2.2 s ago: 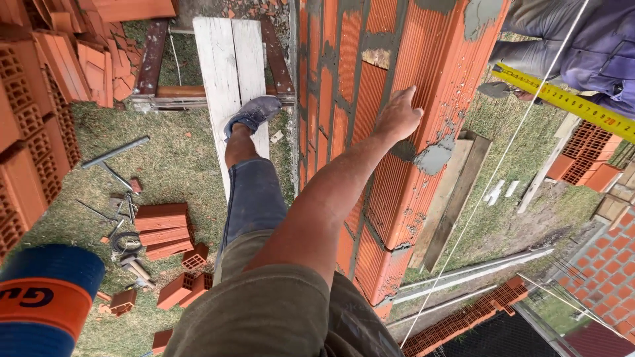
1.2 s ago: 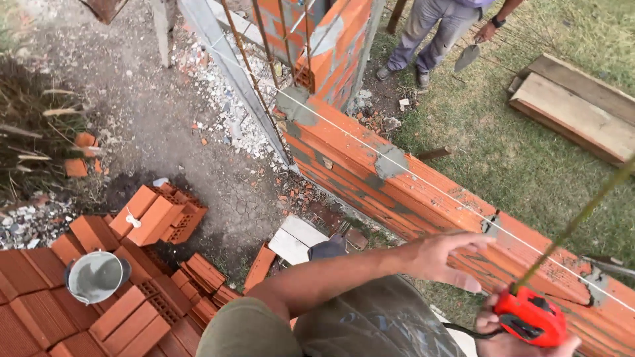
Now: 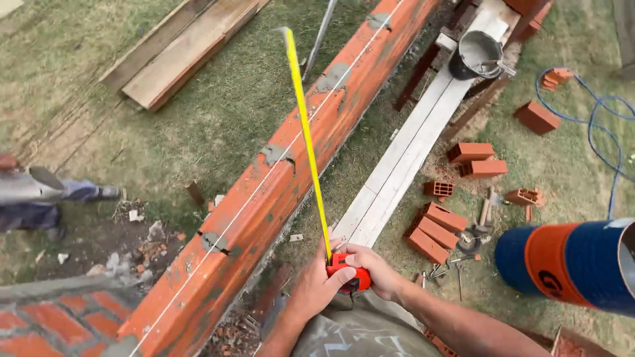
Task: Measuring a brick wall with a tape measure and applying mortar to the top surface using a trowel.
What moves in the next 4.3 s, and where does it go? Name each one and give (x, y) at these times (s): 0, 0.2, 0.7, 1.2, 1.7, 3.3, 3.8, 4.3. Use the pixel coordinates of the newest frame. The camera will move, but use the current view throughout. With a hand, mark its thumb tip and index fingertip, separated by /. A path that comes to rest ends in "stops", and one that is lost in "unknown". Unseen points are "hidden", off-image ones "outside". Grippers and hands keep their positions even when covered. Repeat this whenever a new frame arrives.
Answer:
red tape measure: (348, 275) (369, 285) (421, 316) (454, 333) outside outside outside hidden
left hand: (357, 267)/(336, 231) (374, 281)/(345, 229) (336, 316)/(327, 285) (292, 309)/(287, 296) (309, 304)/(302, 292) unknown
right hand: (351, 261)/(343, 262) (375, 273)/(359, 263) (442, 316)/(415, 291) (468, 338)/(450, 321) outside outside outside unknown

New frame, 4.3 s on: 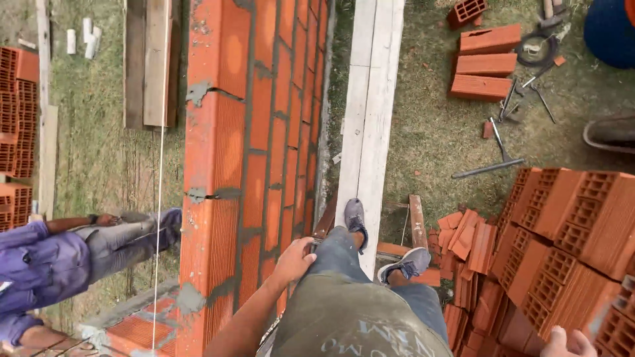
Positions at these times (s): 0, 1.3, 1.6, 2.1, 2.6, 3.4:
left hand: (312, 256)/(309, 240) (256, 93)/(259, 85) (253, 74)/(255, 71) (273, 30)/(279, 37) outside outside

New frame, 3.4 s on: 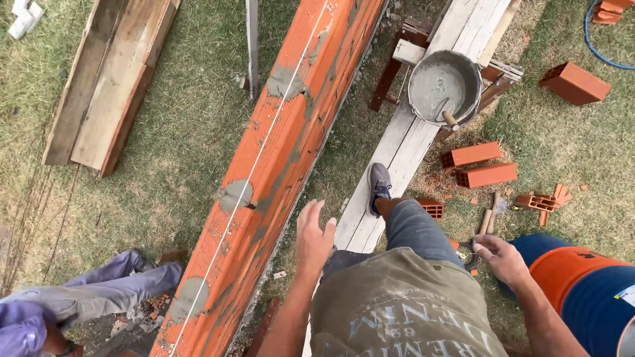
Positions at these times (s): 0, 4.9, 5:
left hand: (329, 219)/(322, 204) outside outside
right hand: (474, 251)/(474, 243) outside outside

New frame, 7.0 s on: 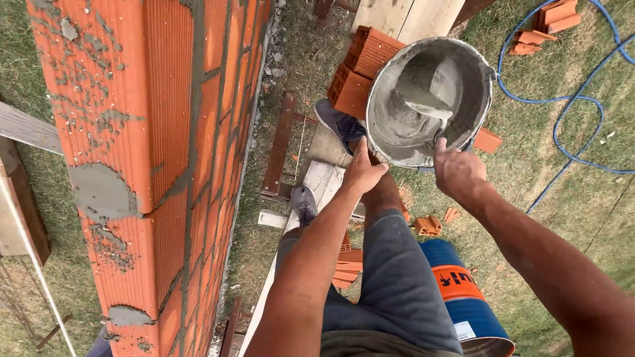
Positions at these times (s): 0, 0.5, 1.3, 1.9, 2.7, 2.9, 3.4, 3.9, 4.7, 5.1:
wooden-handled trowel: (431, 109) (417, 95) hidden outside outside outside (110, 57) (103, 98) (112, 281) (127, 309)
left hand: (385, 165)/(362, 136) (262, 191)/(248, 156) (194, 194)/(128, 166) (191, 199)/(119, 167) (191, 201)/(119, 169) (189, 201)/(116, 168) (182, 208)/(117, 174) (254, 284)/(223, 262) outside outside
right hand: (450, 165)/(442, 141) (433, 154)/(436, 144) outside outside outside outside (207, 100)/(219, 65) (203, 147)/(213, 114) (181, 298)/(190, 282) (185, 321)/(192, 303)

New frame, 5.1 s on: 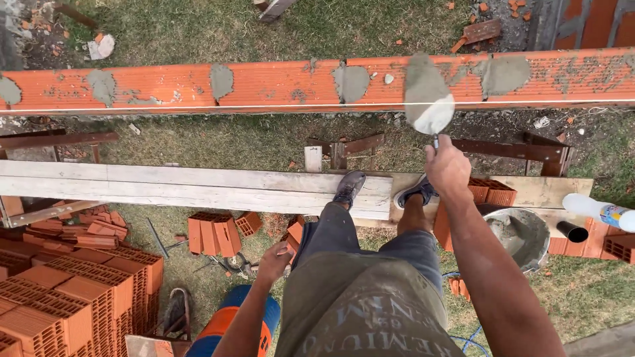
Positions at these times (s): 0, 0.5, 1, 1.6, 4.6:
wooden-handled trowel: (429, 99) (531, 192) (522, 272) (509, 264) (514, 264)
left hand: (291, 251)/(290, 246) (370, 197)/(369, 183) (493, 222)/(493, 210) (502, 219)/(500, 206) (318, 249)/(313, 241)
right hand: (432, 145)/(442, 146) (511, 230)/(505, 231) (500, 275)/(493, 279) (482, 259)/(476, 265) (528, 276)/(529, 279)

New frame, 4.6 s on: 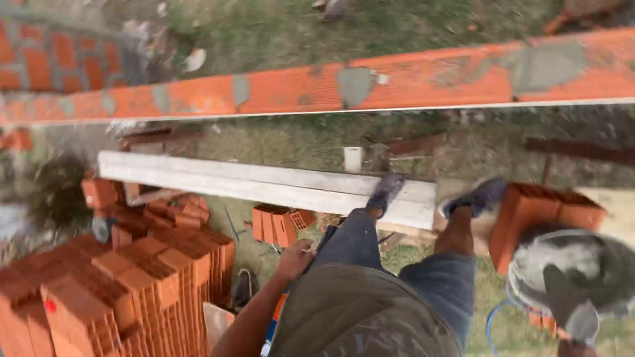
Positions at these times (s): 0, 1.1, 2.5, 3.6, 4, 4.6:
wooden-handled trowel: (573, 305) (568, 275) (629, 300) (599, 303) (581, 265) (567, 263)
left hand: (315, 257)/(315, 248) (341, 229)/(335, 221) (359, 228)/(348, 218) (340, 237)/(332, 228) (337, 232)/(328, 225) (351, 220)/(342, 217)
right hand: (588, 325)/(595, 328) (573, 300)/(560, 296) (612, 327)/(607, 347) (600, 326)/(588, 338) (557, 293)/(557, 297) (563, 296)/(563, 296)

